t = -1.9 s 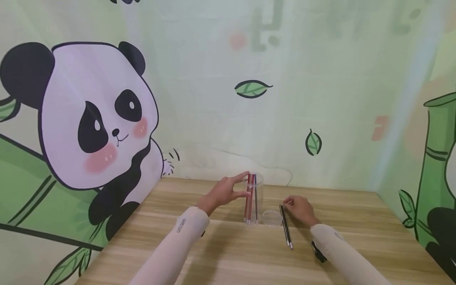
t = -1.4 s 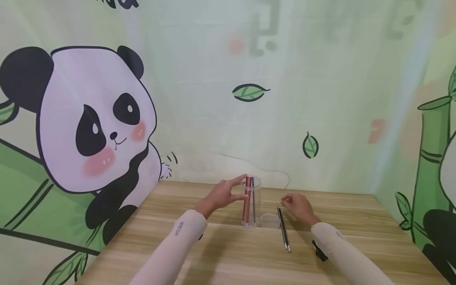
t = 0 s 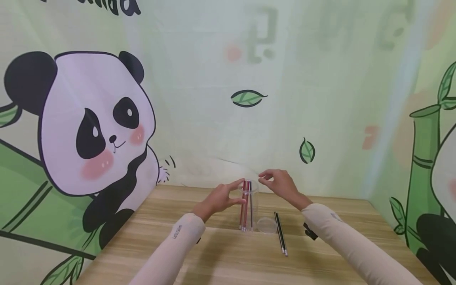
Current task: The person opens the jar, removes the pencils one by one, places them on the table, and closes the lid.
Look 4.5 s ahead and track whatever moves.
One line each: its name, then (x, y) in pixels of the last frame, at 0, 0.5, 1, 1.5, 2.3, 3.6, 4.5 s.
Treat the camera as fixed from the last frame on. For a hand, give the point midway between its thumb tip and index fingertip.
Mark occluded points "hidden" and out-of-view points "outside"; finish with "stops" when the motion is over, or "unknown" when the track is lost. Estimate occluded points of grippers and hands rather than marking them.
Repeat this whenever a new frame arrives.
red striped pencil: (245, 206) (245, 206) (245, 206) (245, 206) (246, 205) (254, 180) (259, 168)
right hand: (255, 175) (247, 177) (243, 180) (243, 180) (244, 178) (254, 155) (260, 143)

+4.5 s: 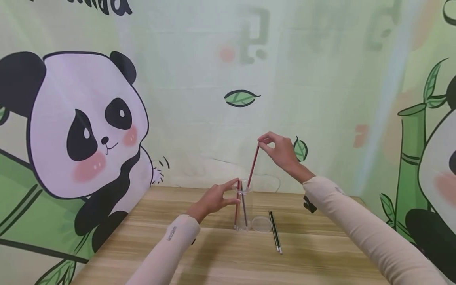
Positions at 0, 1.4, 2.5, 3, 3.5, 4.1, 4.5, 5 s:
red striped pencil: (253, 167) (268, 171) (282, 214) (281, 218) (280, 226) (279, 230) stops
right hand: (254, 142) (266, 146) (274, 183) (273, 189) (270, 197) (267, 202) stops

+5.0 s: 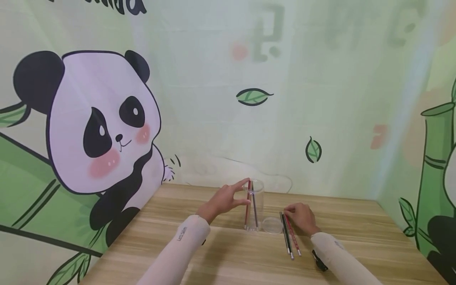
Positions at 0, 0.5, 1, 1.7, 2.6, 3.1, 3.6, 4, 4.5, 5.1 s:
right hand: (277, 206) (277, 206) (279, 201) (274, 184) (264, 176) (256, 175) (248, 179) (248, 180) (248, 180) (251, 172)

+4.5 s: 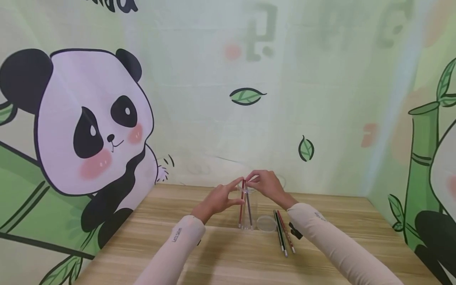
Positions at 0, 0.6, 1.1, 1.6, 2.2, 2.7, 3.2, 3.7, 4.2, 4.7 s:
yellow striped pencil: (243, 203) (246, 197) (249, 189) (253, 182) (257, 171) (260, 164) (265, 160) (278, 171) (287, 195) (290, 208)
right hand: (242, 179) (244, 171) (247, 164) (251, 157) (255, 147) (260, 139) (266, 135) (273, 146) (280, 168) (284, 179)

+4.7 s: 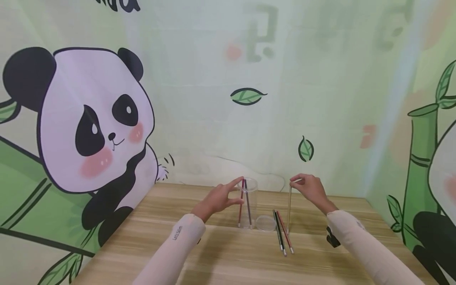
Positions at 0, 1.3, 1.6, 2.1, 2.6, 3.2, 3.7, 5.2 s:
yellow striped pencil: (290, 208) (287, 225) (286, 228) (285, 230) stops
right hand: (283, 179) (277, 196) (275, 201) (272, 205) (273, 205) (276, 194) (270, 182) (243, 176)

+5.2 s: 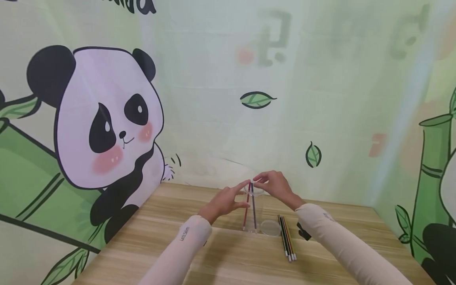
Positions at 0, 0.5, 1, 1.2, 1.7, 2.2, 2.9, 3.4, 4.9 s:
dark blue pencil: (254, 207) (254, 207) (255, 208) (255, 208) (256, 202) (259, 195) (263, 183) (265, 177) (273, 166)
right hand: (250, 179) (248, 181) (249, 182) (248, 182) (253, 177) (255, 169) (260, 158) (264, 152) (277, 141)

